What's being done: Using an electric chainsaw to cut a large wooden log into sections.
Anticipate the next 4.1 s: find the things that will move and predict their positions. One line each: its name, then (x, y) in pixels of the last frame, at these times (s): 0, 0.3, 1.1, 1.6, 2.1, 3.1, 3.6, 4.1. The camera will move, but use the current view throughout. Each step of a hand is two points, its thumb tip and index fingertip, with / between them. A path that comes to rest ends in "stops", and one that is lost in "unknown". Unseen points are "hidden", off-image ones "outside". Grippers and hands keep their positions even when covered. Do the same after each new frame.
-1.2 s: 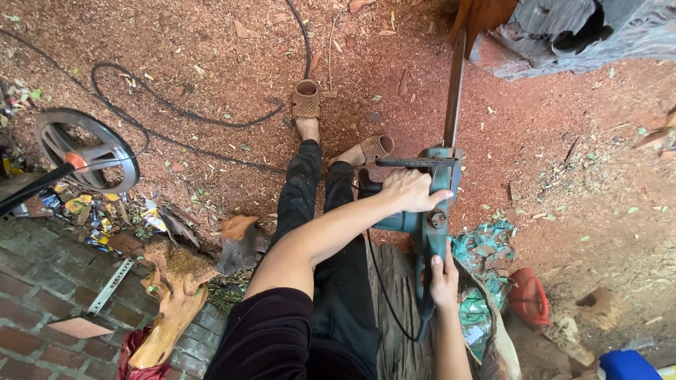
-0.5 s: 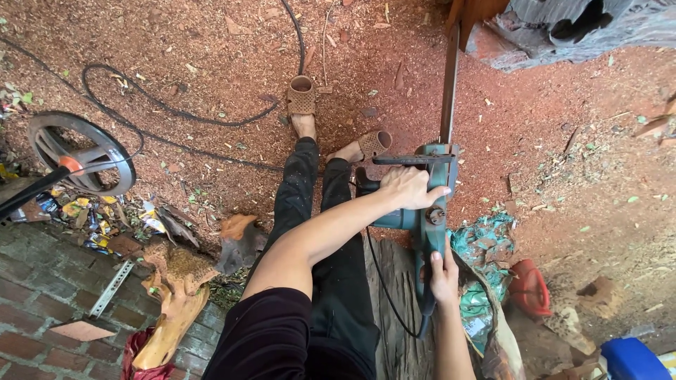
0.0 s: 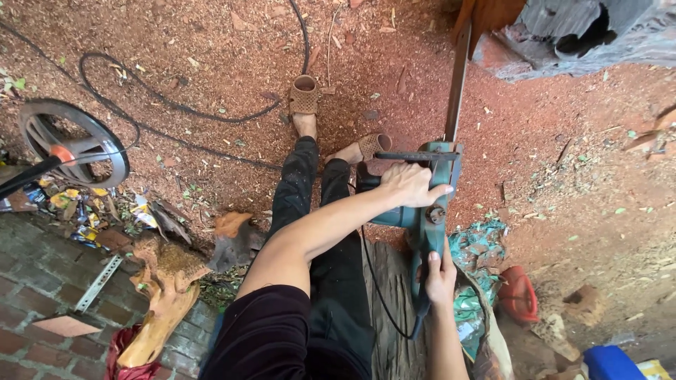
teal electric chainsaw: (436, 189) (437, 183) (436, 182) (436, 183) (428, 183) (435, 156) (432, 158) (436, 171)
left hand: (449, 190)/(419, 193) (447, 183)/(419, 183) (447, 183)/(418, 184) (447, 182)/(417, 185) (439, 182)/(408, 185) (444, 153)/(414, 153) (441, 153)/(411, 154) (448, 166)/(409, 172)
right hand: (434, 252)/(442, 235) (435, 246)/(444, 228) (438, 245)/(445, 227) (437, 245)/(445, 228) (429, 246)/(437, 231) (430, 222)/(443, 208) (428, 224)/(442, 211) (431, 239)/(448, 223)

